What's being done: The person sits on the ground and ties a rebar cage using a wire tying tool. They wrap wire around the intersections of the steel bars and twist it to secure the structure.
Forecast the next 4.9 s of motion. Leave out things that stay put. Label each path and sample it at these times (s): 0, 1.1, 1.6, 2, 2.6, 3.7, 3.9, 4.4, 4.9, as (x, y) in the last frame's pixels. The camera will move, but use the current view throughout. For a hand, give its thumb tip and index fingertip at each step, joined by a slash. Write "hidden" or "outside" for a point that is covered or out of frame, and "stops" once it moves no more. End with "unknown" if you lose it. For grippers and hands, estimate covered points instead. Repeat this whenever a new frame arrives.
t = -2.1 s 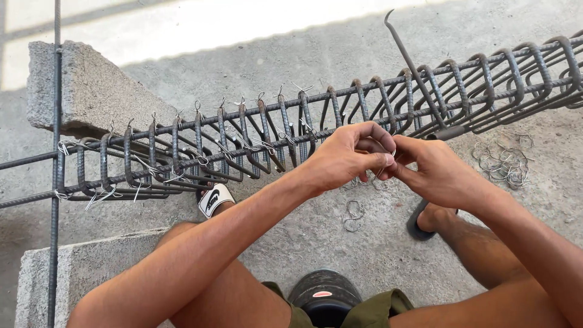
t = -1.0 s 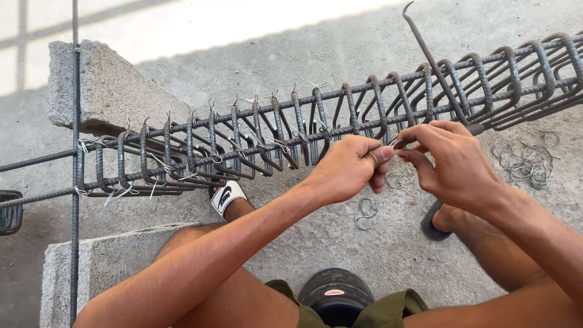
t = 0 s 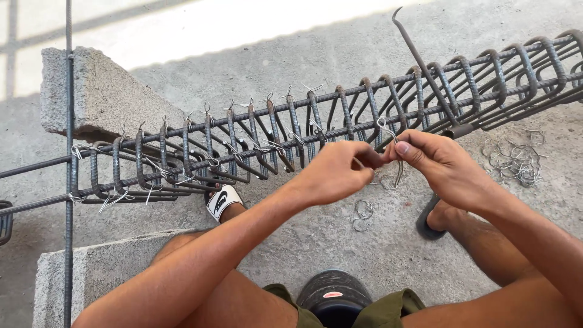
thin silver tie wire: (394, 144) (384, 181) (385, 181) (394, 186) (401, 159) (390, 174) (388, 177) (383, 188) (381, 185)
left hand: (366, 176)/(377, 170) (378, 175)/(361, 199) (375, 179)/(361, 199) (383, 189)/(357, 200) (372, 165)/(370, 175) (380, 174)/(363, 188) (377, 176)/(360, 189) (376, 185)/(341, 194) (366, 183)/(347, 200)
right hand: (400, 149)/(388, 160) (393, 184)/(393, 214) (401, 182)/(397, 213) (409, 191)/(413, 218) (415, 159)/(427, 182) (408, 178)/(403, 193) (410, 186)/(400, 188) (410, 208)/(404, 208) (410, 201)/(398, 201)

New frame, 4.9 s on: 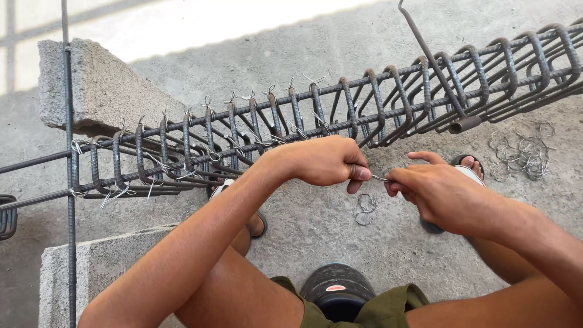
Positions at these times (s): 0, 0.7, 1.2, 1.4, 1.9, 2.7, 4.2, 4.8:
thin silver tie wire: (379, 178) (388, 168) (399, 153) (401, 155) (405, 149) (399, 131) (396, 134) (391, 110)
left hand: (363, 176)/(345, 193) (379, 166)/(356, 180) (390, 151)/(370, 177) (390, 155)/(365, 172) (394, 136)/(377, 168) (380, 117)/(373, 145) (381, 120)/(375, 153) (365, 99)/(352, 117)
right hand: (409, 194)/(396, 194) (401, 172)/(403, 186) (422, 170)/(409, 151) (436, 163)/(416, 143) (442, 154)/(425, 147) (428, 124)/(436, 136) (409, 151)/(414, 133) (428, 130)/(432, 130)

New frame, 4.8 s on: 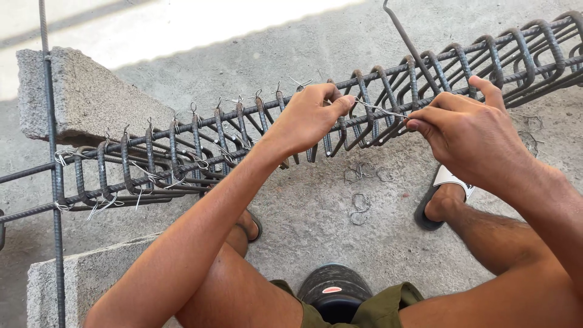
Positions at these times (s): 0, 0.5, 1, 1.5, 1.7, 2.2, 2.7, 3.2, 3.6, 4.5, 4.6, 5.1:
thin silver tie wire: (378, 108) (376, 103) (348, 101) (339, 104) (341, 103) (340, 98) (348, 98) (349, 102) (350, 102) (344, 93) (344, 93) hidden
left hand: (351, 99)/(339, 117) (316, 58)/(310, 67) (321, 81)/(326, 90) (321, 102)/(326, 101) (320, 96)/(326, 99) (320, 87)/(329, 89) (338, 85)/(341, 71) (321, 84)/(324, 91) (325, 84)/(323, 88) (336, 97)/(329, 92) (345, 100)/(327, 97) (354, 81)/(325, 93)
right hand: (416, 127)/(421, 127) (407, 108)/(409, 115) (370, 103)/(383, 118) (356, 109)/(360, 112) (364, 115)/(367, 112) (362, 114)/(365, 111) (373, 114)/(369, 109) (365, 109)/(368, 103) (361, 102)/(370, 98) (366, 89)/(357, 77) (358, 88)/(361, 84) (385, 74)/(403, 58)

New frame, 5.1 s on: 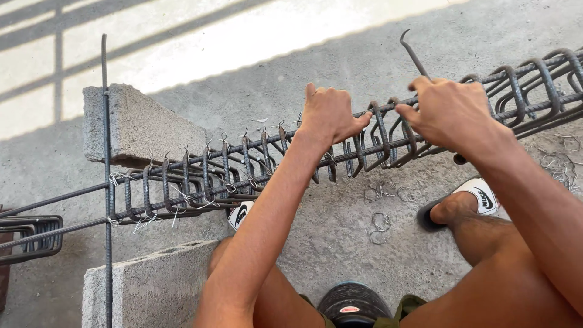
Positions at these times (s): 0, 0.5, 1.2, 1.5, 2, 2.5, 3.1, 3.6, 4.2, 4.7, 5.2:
T-handled steel tying hook: (435, 96) (439, 94) (389, 128) (368, 149) (369, 144) (368, 139) (444, 95) (442, 98) (444, 99) stops
left hand: (369, 111)/(341, 122) (372, 107)/(345, 112) (363, 114)/(344, 114) (359, 114)/(344, 115) (358, 114)/(342, 117) (356, 113)/(346, 116) (361, 112)/(348, 113) (355, 106)/(350, 108) (340, 106)/(349, 106) (347, 108)/(346, 114) (353, 109)/(345, 115)
right hand: (399, 107)/(417, 90) (464, 138)/(484, 103) (403, 181)/(398, 150) (379, 195)/(376, 166) (376, 194)/(376, 165) (378, 186)/(378, 155) (452, 142)/(458, 111) (457, 138)/(458, 109) (453, 139)/(464, 108) (383, 128)/(381, 117) (362, 123)/(365, 122)

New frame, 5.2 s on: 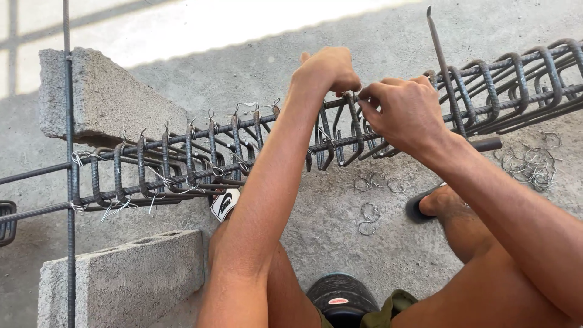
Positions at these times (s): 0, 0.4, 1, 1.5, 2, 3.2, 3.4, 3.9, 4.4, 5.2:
thin silver tie wire: (353, 95) (358, 94) hidden hidden hidden hidden hidden (358, 95) (365, 95) (360, 94)
T-handled steel tying hook: (446, 78) (446, 78) (446, 78) (446, 78) (446, 78) (486, 113) (452, 155) (417, 141) (426, 142) (419, 147)
left hand: (352, 88)/(343, 93) (359, 88)/(346, 95) (357, 89)/(349, 90) (358, 87)/(355, 88) (370, 95)/(363, 87) (364, 91)/(358, 77) (366, 90)/(367, 74) (368, 91)/(365, 76) (371, 92)/(374, 73) (371, 90)/(370, 74)
right hand: (362, 101)/(364, 101) (351, 106)/(347, 88) (358, 90)/(354, 96) (347, 95)/(358, 109) (353, 111)/(364, 118) (532, 151)/(522, 121) (518, 192)/(493, 165) (469, 181)/(456, 164) (473, 187)/(495, 172) (493, 194)/(481, 207)

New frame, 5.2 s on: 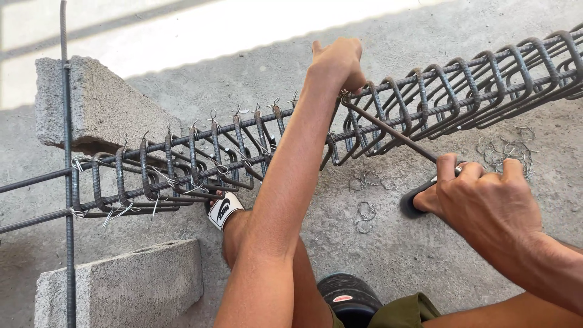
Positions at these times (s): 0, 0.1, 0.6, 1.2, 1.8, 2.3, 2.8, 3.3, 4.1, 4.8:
thin silver tie wire: (345, 96) (344, 97) (345, 97) (341, 98) (333, 96) (334, 98) (336, 94) (333, 97) (339, 94) (334, 94)
T-handled steel tying hook: (401, 137) (401, 138) (403, 137) (440, 157) (388, 142) (388, 142) (402, 128) (390, 132) (393, 137) (391, 141)
left hand: (355, 92)/(353, 77) (350, 88)/(351, 81) (348, 82)/(348, 85) (345, 87)/(336, 89) (339, 86)/(328, 91) (341, 88)/(328, 90) (337, 86)/(332, 91) (340, 84)/(332, 90) (336, 82)/(329, 87) (338, 83)/(332, 90)
right hand: (470, 177)/(460, 189) (452, 185)/(463, 194) (434, 194)/(474, 191) (487, 191)/(485, 192) (426, 175)/(443, 180) (419, 188)/(433, 149) (436, 161)/(453, 140) (424, 158)/(446, 142) (416, 179)/(446, 173) (425, 178)/(427, 175)

